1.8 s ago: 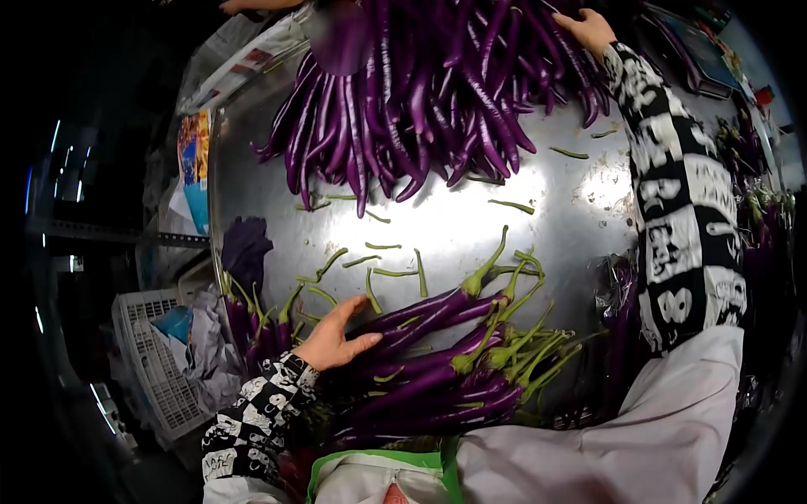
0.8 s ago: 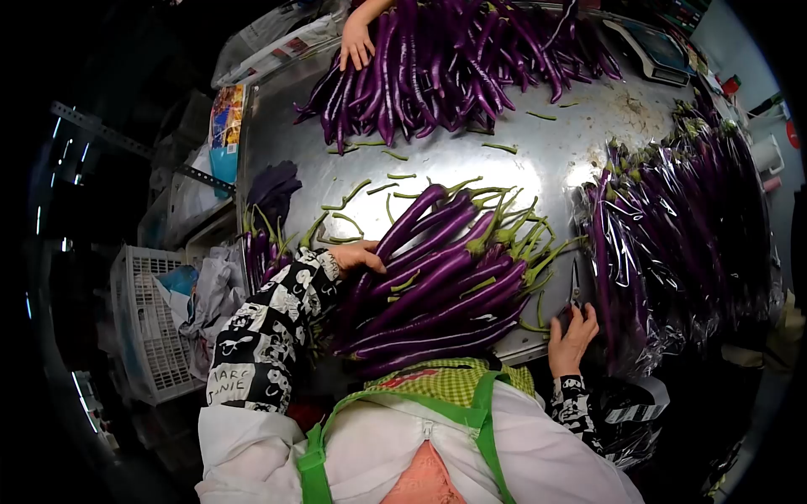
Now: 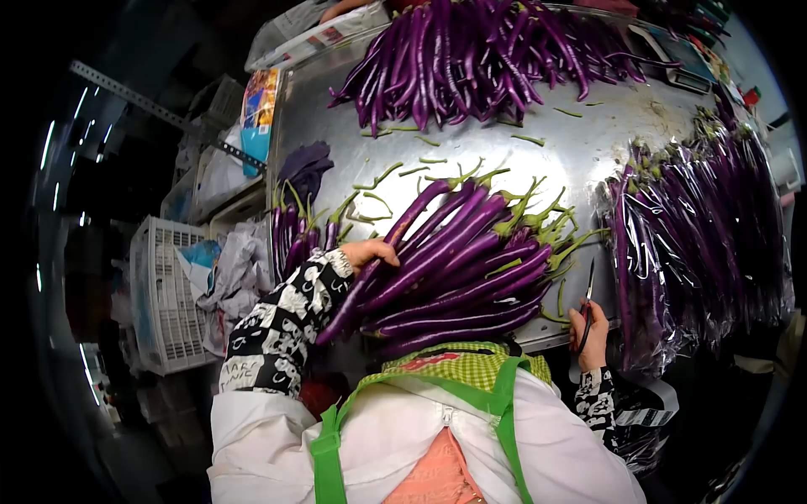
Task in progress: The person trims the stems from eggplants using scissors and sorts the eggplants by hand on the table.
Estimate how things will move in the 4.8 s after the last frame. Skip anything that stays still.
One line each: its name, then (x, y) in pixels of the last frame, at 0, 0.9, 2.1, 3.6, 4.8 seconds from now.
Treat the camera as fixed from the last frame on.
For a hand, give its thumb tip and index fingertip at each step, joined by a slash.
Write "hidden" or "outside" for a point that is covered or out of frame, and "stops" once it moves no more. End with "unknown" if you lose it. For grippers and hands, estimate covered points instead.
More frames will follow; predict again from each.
red and black scissors: (588, 302) (596, 316) (598, 318) (598, 317) (555, 283)
bunch of long purple eggplants: (398, 234) (416, 236) (433, 201) (417, 218) (371, 221)
left hand: (397, 264)/(416, 258) (324, 328)/(313, 323) (419, 243)/(405, 235) (426, 270)/(419, 240) (366, 297)/(357, 267)
right hand: (572, 310)/(578, 300) (589, 310)/(589, 304) (591, 313)/(589, 306) (592, 313)/(589, 306) (551, 298)/(537, 276)

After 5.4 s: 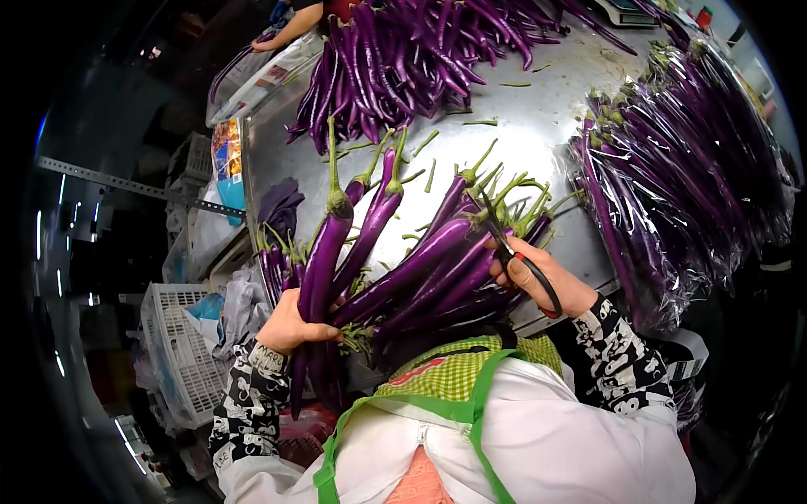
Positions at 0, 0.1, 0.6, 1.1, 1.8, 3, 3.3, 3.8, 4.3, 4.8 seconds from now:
red and black scissors: (507, 252) (507, 250) (502, 256) (507, 260) (479, 265) (463, 234) (553, 219) (544, 211) (531, 201) (553, 224)
bunch of long purple eggplants: (333, 262) (331, 263) (329, 281) (337, 274) (348, 287) (364, 283) (344, 268) (362, 169) outside (489, 23)
left hand: (336, 335)/(341, 301) (336, 335)/(341, 303) (333, 338)/(347, 308) (335, 338)/(344, 308) (337, 355)/(343, 322) (348, 345)/(353, 314) (337, 329)/(336, 299) (378, 168)/(379, 153) (415, 158)/(382, 123) (371, 253)/(357, 231)
right hand: (511, 263)/(490, 244) (505, 263)/(489, 244) (504, 269)/(486, 248) (500, 278)/(497, 271) (475, 285)/(493, 270) (465, 258)/(458, 254) (547, 229)/(559, 213) (470, 222)/(512, 152) (475, 15)/(482, 3) (490, 23)/(506, 11)

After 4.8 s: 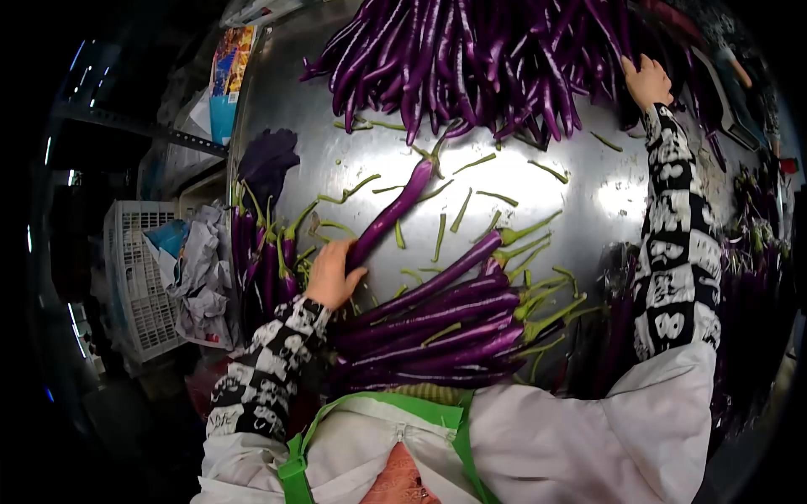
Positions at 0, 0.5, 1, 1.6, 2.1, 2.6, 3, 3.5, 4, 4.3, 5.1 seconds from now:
red and black scissors: (569, 371) (569, 368) (566, 379) (559, 377) (558, 372) (563, 367) (565, 366) (566, 372) (585, 435) (549, 469) (523, 451)
bunch of long purple eggplants: (386, 220) (365, 225) (379, 266) (390, 284) (384, 288) (374, 283) (420, 300) (423, 302) (365, 303) (357, 321) (338, 349)
left hand: (361, 271)/(352, 240) (345, 271)/(339, 241) (351, 298)/(349, 284) (379, 296)/(383, 306) (376, 293)/(389, 287) (372, 301)/(378, 296) (409, 358)/(417, 311) (407, 360)/(428, 311) (346, 364)/(356, 303) (335, 388)/(335, 328) (300, 404)/(310, 346)
right hand: (621, 60)/(643, 57) (563, 370)/(585, 358) (557, 377)/(582, 365) (555, 377)/(571, 369) (558, 373)/(572, 361) (561, 364)/(575, 356) (561, 365)/(575, 356) (560, 366)/(575, 358) (568, 418)/(585, 387) (521, 438)/(547, 392) (500, 430)/(510, 418)

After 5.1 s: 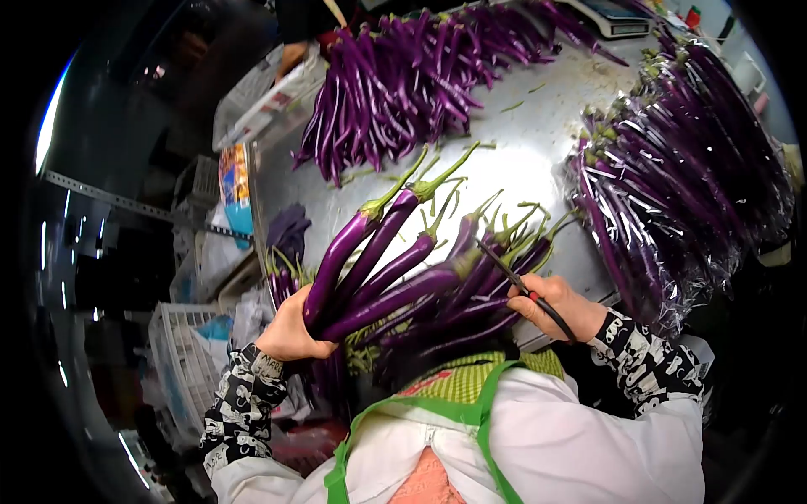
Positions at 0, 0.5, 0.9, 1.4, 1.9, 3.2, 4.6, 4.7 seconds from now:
red and black scissors: (520, 285) (472, 293) (489, 285) (474, 268) (494, 267) (580, 273) hidden hidden
bunch of long purple eggplants: (356, 283) (356, 314) (356, 311) (361, 315) (347, 299) (298, 275) (472, 10) (517, 25)
left hand: (335, 344)/(336, 290) (335, 378)/(336, 325) (336, 374)/(340, 323) (340, 373)/(343, 330) (328, 349)/(321, 308) (302, 274)/(321, 243) (428, 329)/(421, 296) (433, 328)/(421, 292)
right hand: (511, 307)/(518, 297) (462, 305)/(463, 304) (472, 297)/(485, 284) (462, 284)/(470, 267) (485, 279)/(489, 269) (577, 283)/(594, 255) (481, 36)/(487, 12) (466, 36)/(485, 16)

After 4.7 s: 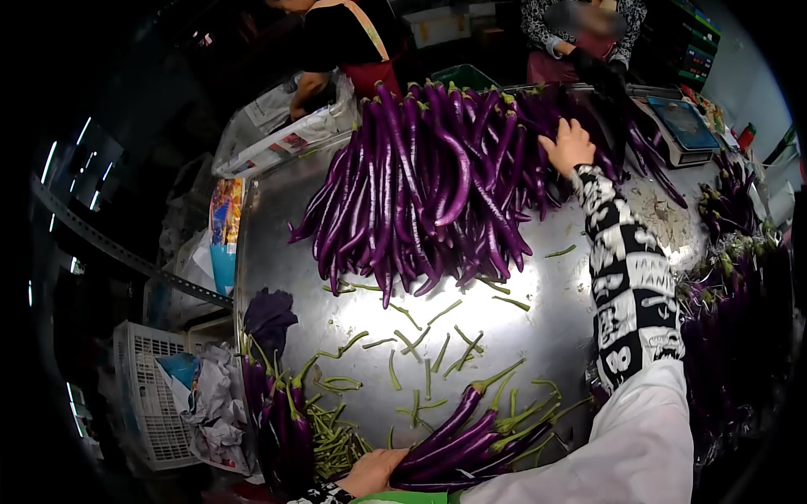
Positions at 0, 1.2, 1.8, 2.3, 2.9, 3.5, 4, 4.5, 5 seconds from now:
red and black scissors: hidden (555, 489) (562, 472) (564, 467) (577, 472) outside (453, 502) (467, 503) (462, 493)
bunch of long purple eggplants: (444, 438) (451, 439) (427, 423) (411, 418) (312, 425) (325, 466) (337, 470) stops
left hand: (412, 491)/(407, 449) (420, 503)/(419, 454) (404, 475)/(412, 443) (399, 473)/(391, 440) (296, 501)/(336, 453) outside/(337, 490) outside/(347, 496) outside/(323, 484) outside/(313, 481)
right hand: (538, 143)/(566, 121) (565, 435)/(586, 409) (564, 474)/(576, 460) (565, 474)/(584, 452) (569, 472)/(581, 449) outside/(476, 482) outside/(451, 489) outside/(466, 482) (455, 497)/(468, 483)

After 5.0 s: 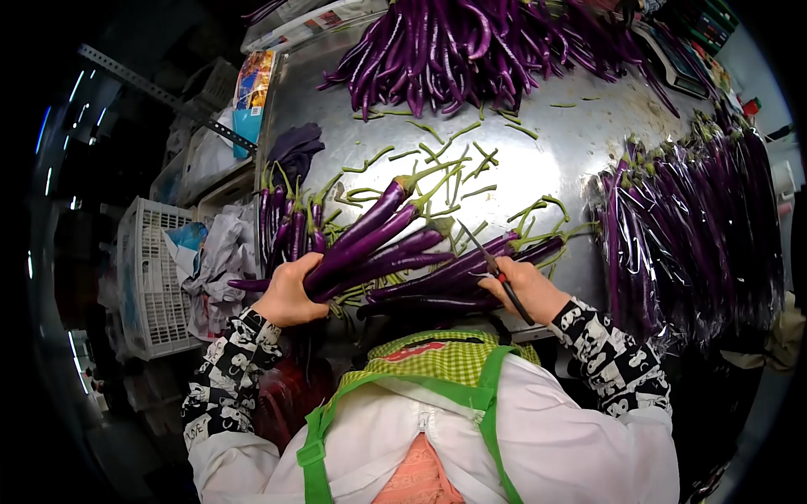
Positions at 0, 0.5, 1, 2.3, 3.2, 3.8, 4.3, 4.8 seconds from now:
red and black scissors: (492, 265) (466, 258) (466, 232) (432, 256) (584, 260) hidden hidden hidden
bunch of long purple eggplants: (353, 256) (343, 260) (339, 256) (267, 144) (248, 165) (372, 152) (404, 158) (477, 155)
left hand: (329, 305)/(331, 266) (317, 288)/(324, 256) (313, 271)/(328, 247) (229, 128)/(240, 126) (276, 152)/(274, 143) (386, 187)/(398, 151) (400, 182)/(418, 130) (460, 182)/(466, 194)
right hand: (481, 283)/(493, 271) (458, 278)/(459, 268) (467, 232)/(458, 246) (414, 275)/(436, 248) (575, 279)/(594, 253) (378, 207)/(402, 146) (406, 214)/(413, 175) (464, 210)/(466, 173)

